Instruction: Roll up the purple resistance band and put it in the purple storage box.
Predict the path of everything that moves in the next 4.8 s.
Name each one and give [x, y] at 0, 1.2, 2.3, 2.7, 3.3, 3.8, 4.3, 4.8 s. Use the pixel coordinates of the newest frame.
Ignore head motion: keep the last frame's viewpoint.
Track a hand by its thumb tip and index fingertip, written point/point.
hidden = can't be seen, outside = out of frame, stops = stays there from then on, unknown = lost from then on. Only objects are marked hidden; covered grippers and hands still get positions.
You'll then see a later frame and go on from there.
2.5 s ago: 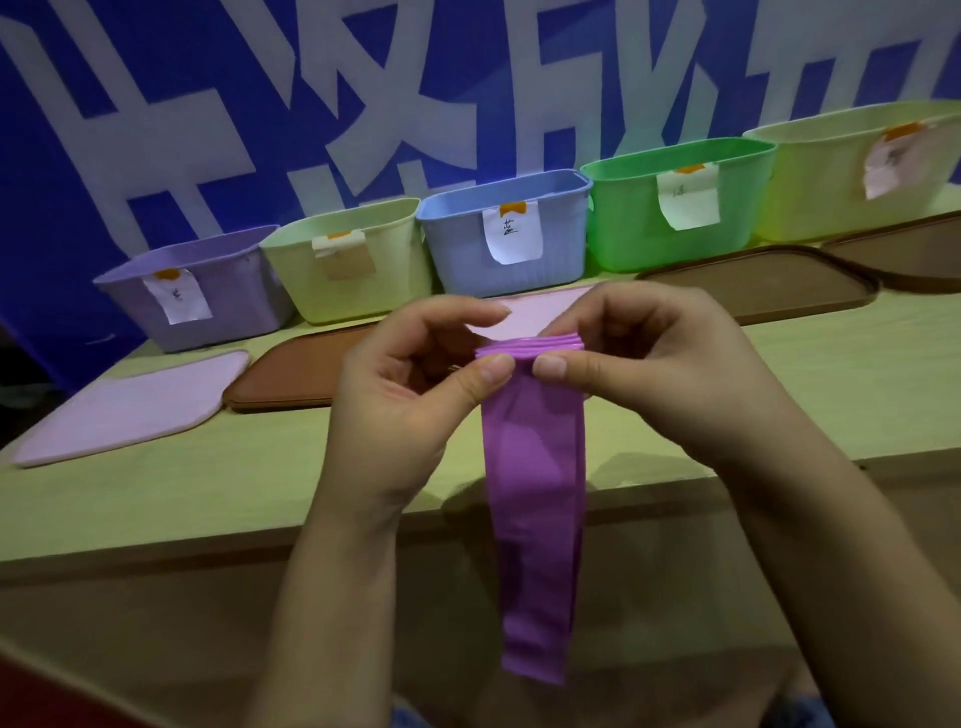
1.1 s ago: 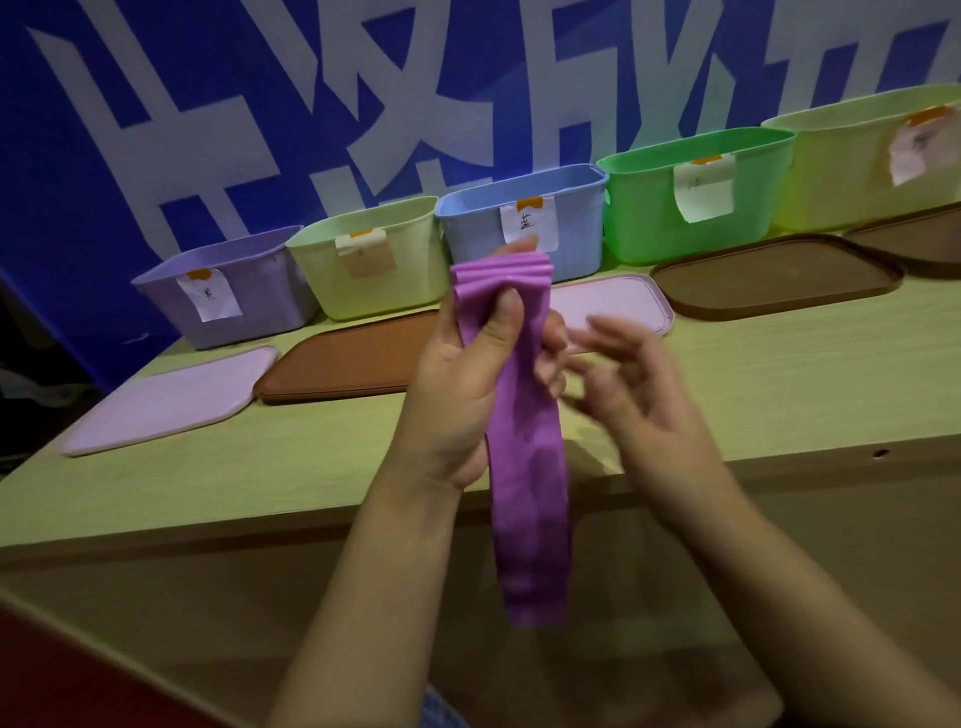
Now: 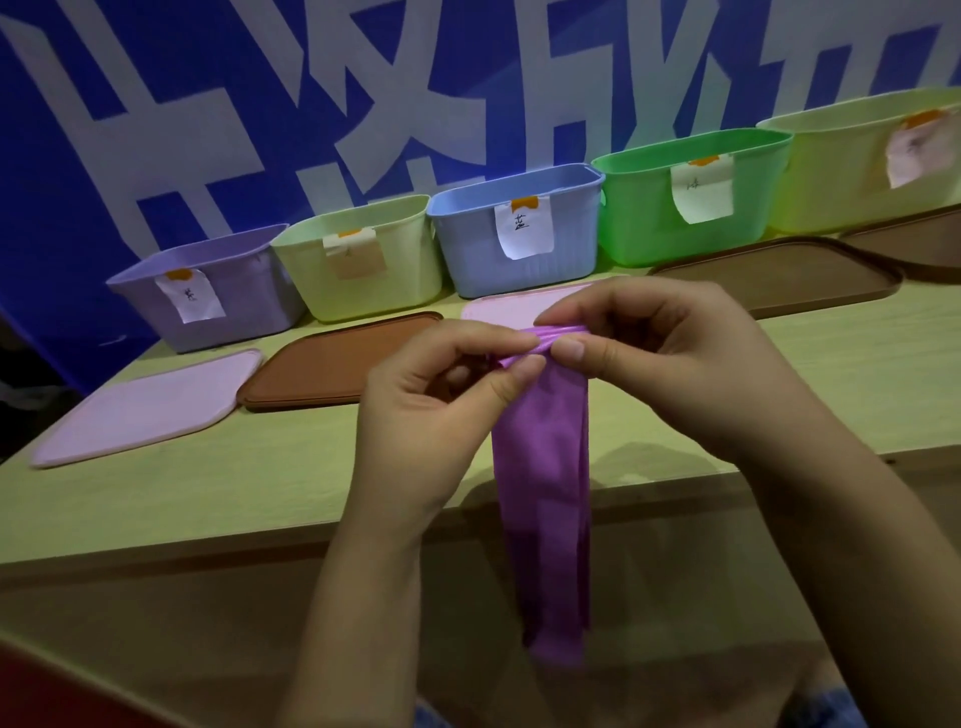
purple resistance band: [544, 473] [542, 488] [553, 488] [529, 481] [566, 489] [554, 486] [541, 490] [556, 516]
left hand: [541, 367]/[543, 337] [579, 392]/[595, 426] [558, 404]/[593, 382] [593, 416]/[620, 440] [604, 410]/[627, 462] [525, 354]/[598, 491] [548, 379]/[597, 462] [543, 409]/[603, 398]
right hand: [544, 348]/[535, 317] [581, 340]/[550, 341] [540, 369]/[515, 320] [551, 353]/[520, 307] [561, 351]/[537, 313] [556, 379]/[533, 344] [555, 345]/[528, 395] [527, 389]/[510, 361]

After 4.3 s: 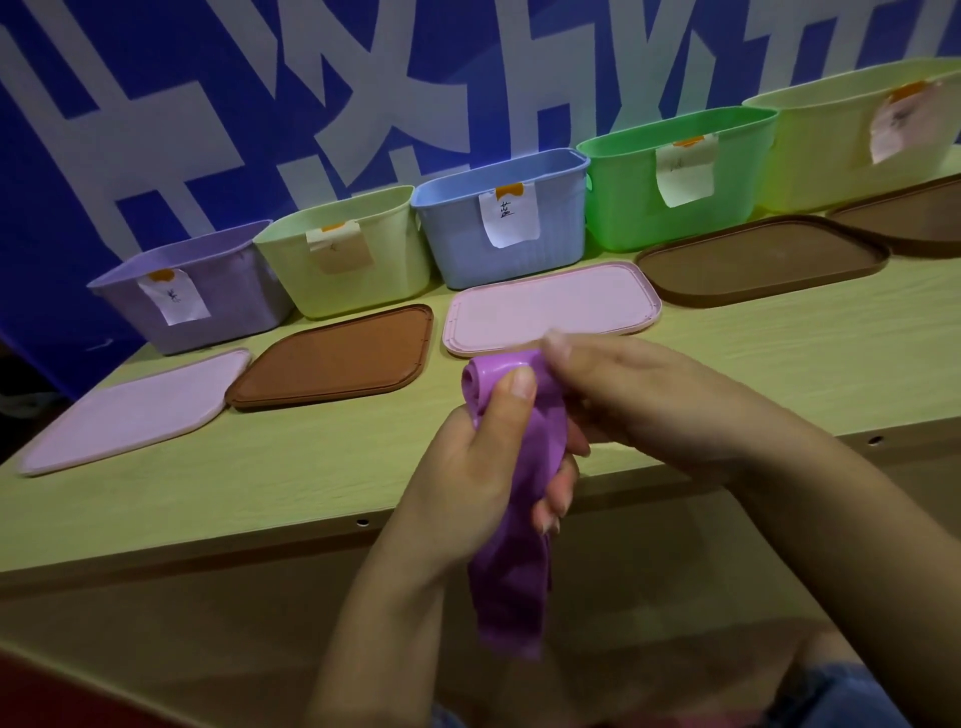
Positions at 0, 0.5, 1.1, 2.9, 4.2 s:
purple resistance band: [526, 480] [540, 506] [557, 499] [551, 471] [520, 473]
left hand: [530, 368]/[582, 450] [522, 400]/[585, 385] [587, 405]/[606, 446] [552, 384]/[582, 392] [517, 375]/[569, 450]
right hand: [535, 334]/[510, 386] [508, 379]/[490, 352] [535, 350]/[518, 307] [524, 351]/[505, 329] [525, 411]/[495, 359]

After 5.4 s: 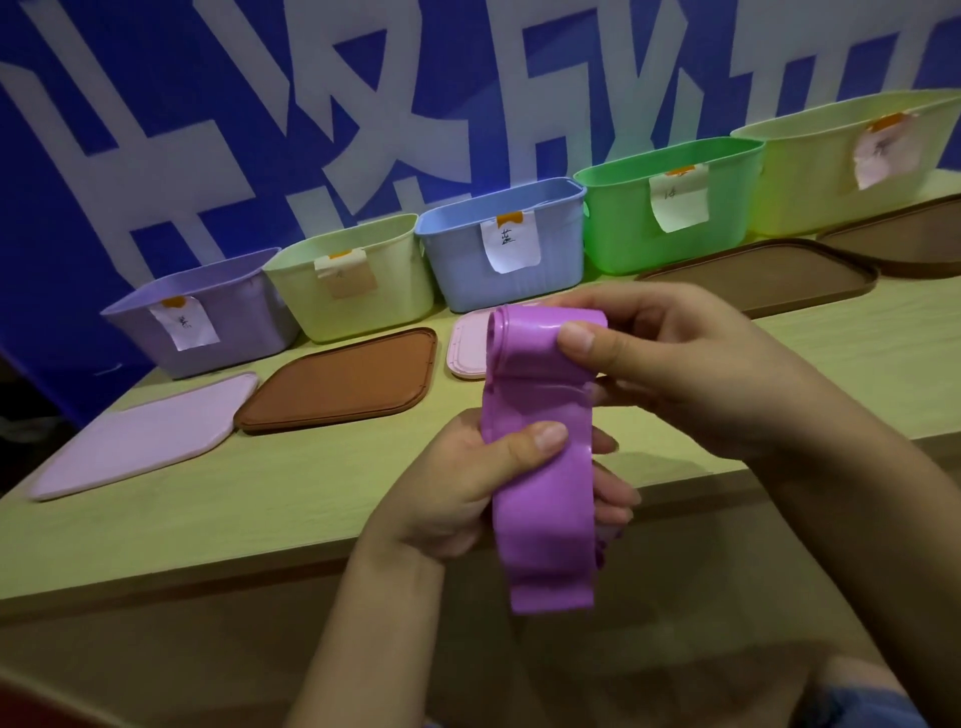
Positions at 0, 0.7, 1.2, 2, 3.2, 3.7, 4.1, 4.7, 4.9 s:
purple resistance band: [544, 443] [549, 405] [557, 405] [557, 400] [553, 469] [528, 475] [540, 479] [534, 470] [547, 437]
left hand: [571, 437]/[611, 436] [547, 390]/[512, 361] [521, 372]/[517, 379] [553, 394]/[510, 345] [594, 424]/[627, 452] [524, 367]/[583, 435] [564, 419]/[585, 396] [553, 440]/[583, 403] [574, 452]/[598, 427]
right hand: [553, 348]/[523, 327] [564, 307]/[551, 294] [552, 313]/[549, 296] [561, 318]/[558, 301] [562, 355]/[545, 322] [525, 406]/[506, 350] [525, 392]/[515, 392] [541, 400]/[520, 371] [560, 374]/[533, 361]

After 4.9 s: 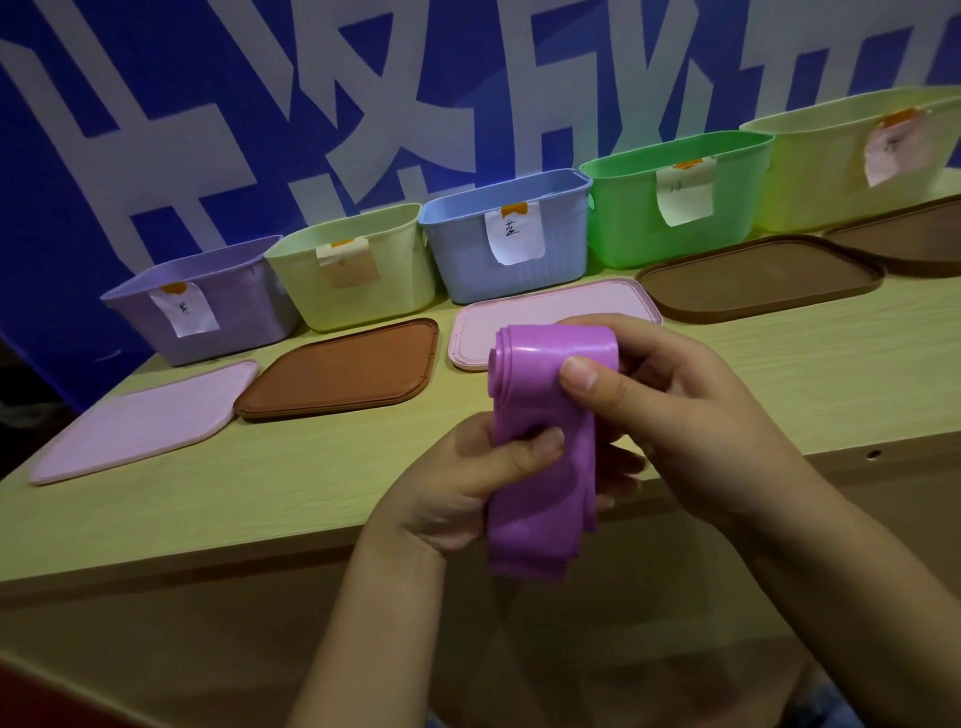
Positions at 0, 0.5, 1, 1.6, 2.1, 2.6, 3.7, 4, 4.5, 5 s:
purple resistance band: [548, 428] [551, 416] [523, 425] [524, 460] [546, 392] [531, 407] [538, 381] [541, 376] [519, 393] [505, 380]
left hand: [576, 443]/[599, 419] [589, 429]/[615, 448] [521, 384]/[561, 465] [548, 458]/[576, 410] [586, 426]/[595, 445] [525, 367]/[572, 413] [539, 414]/[539, 393] [543, 423]/[544, 397] [486, 345]/[522, 368] [523, 360]/[513, 352]
right hand: [563, 365]/[536, 351] [563, 362]/[535, 333] [512, 433]/[511, 359] [532, 437]/[506, 413] [538, 387]/[535, 342] [518, 430]/[509, 352] [539, 373]/[534, 345] [544, 370]/[539, 334] [512, 423]/[504, 341] [503, 415]/[500, 331]

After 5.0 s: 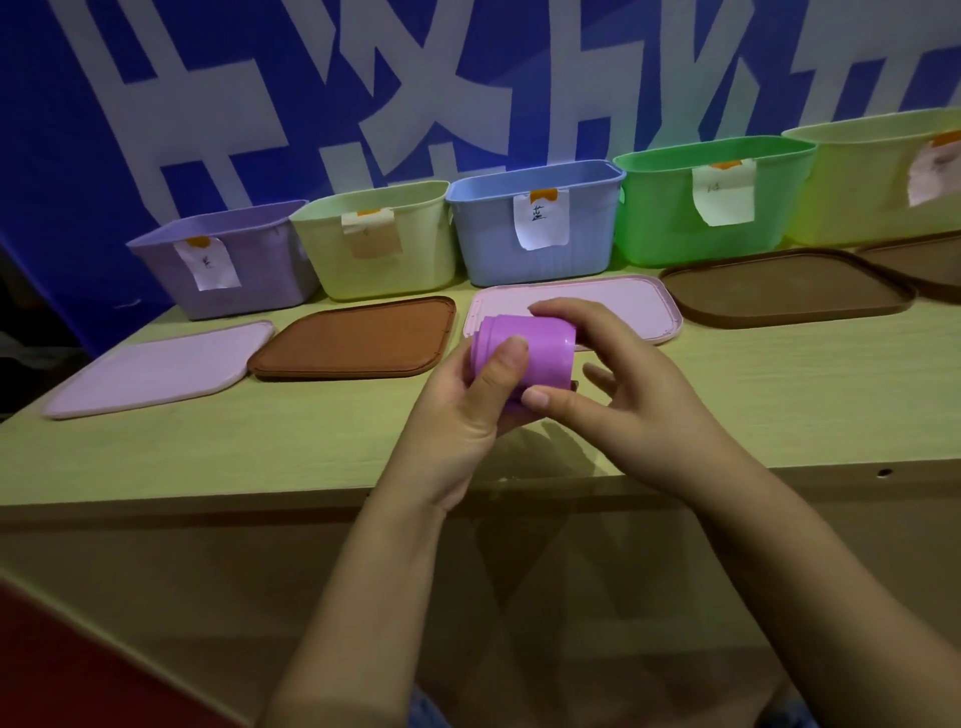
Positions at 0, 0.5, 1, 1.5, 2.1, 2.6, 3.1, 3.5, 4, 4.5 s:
purple resistance band: [526, 357] [520, 359] [540, 381] [528, 359] [527, 383] [402, 290] [194, 81] [108, 80] [229, 218] [251, 265]
left hand: [548, 336]/[534, 333] [478, 289]/[516, 333] [544, 349]/[529, 323] [515, 301]/[529, 338] [504, 313]/[524, 353] [382, 271]/[403, 282] [212, 117]/[239, 126] [95, 108]/[149, 142] [134, 150]/[163, 167] [181, 182]/[204, 197]
right hand: [521, 391]/[526, 308] [526, 401]/[507, 328] [538, 314]/[521, 394] [523, 341]/[522, 331] [541, 331]/[555, 363] [374, 297]/[397, 272] [199, 124]/[199, 65] [111, 105]/[131, 73] [224, 236]/[245, 222] [248, 276]/[265, 263]

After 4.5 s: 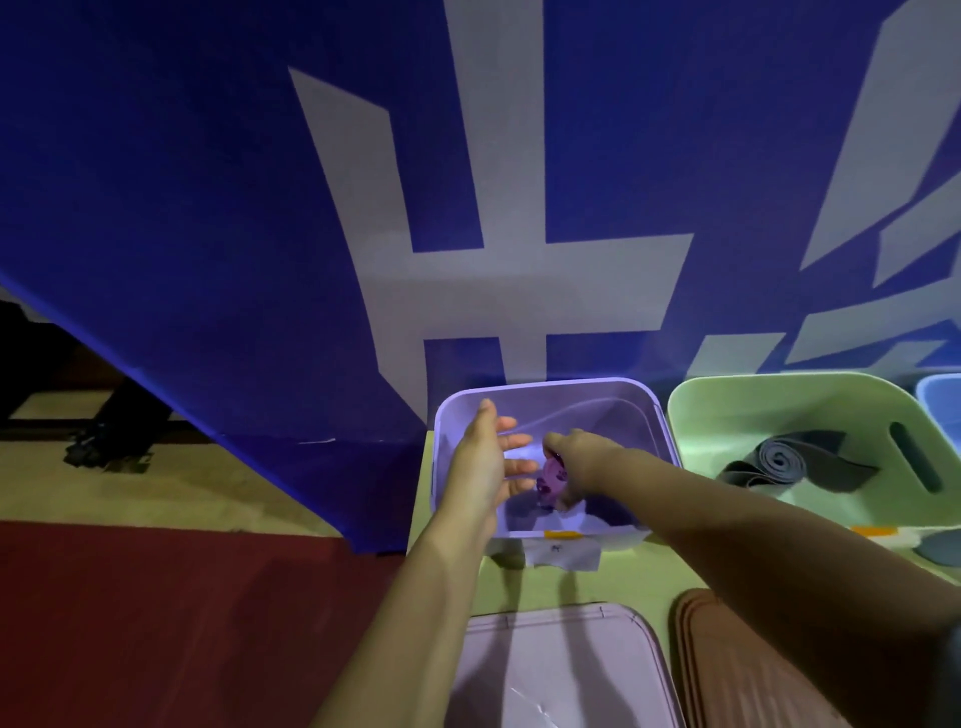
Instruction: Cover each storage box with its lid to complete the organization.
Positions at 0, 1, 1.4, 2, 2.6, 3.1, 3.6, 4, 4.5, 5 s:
purple resistance band: [554, 480] [587, 507] [587, 507] hidden hidden hidden hidden hidden hidden hidden
pink lid: [553, 691] [553, 691] outside [577, 633] [564, 466] [545, 454] [514, 469] [518, 470] [529, 472] [552, 492]
left hand: [487, 402]/[521, 423] outside outside [347, 598]/[406, 617] [462, 468]/[458, 435] [456, 450]/[451, 422] [423, 453]/[429, 440] [426, 455]/[426, 437] [437, 470]/[429, 438] [518, 520]/[526, 497]
right hand: [561, 508]/[548, 451] outside/[666, 674] outside/[665, 708] [794, 700]/[814, 713] [692, 432]/[690, 414] [654, 439]/[654, 401] [635, 470]/[627, 429] [643, 485]/[632, 443] [635, 473]/[624, 411] [767, 534]/[753, 470]

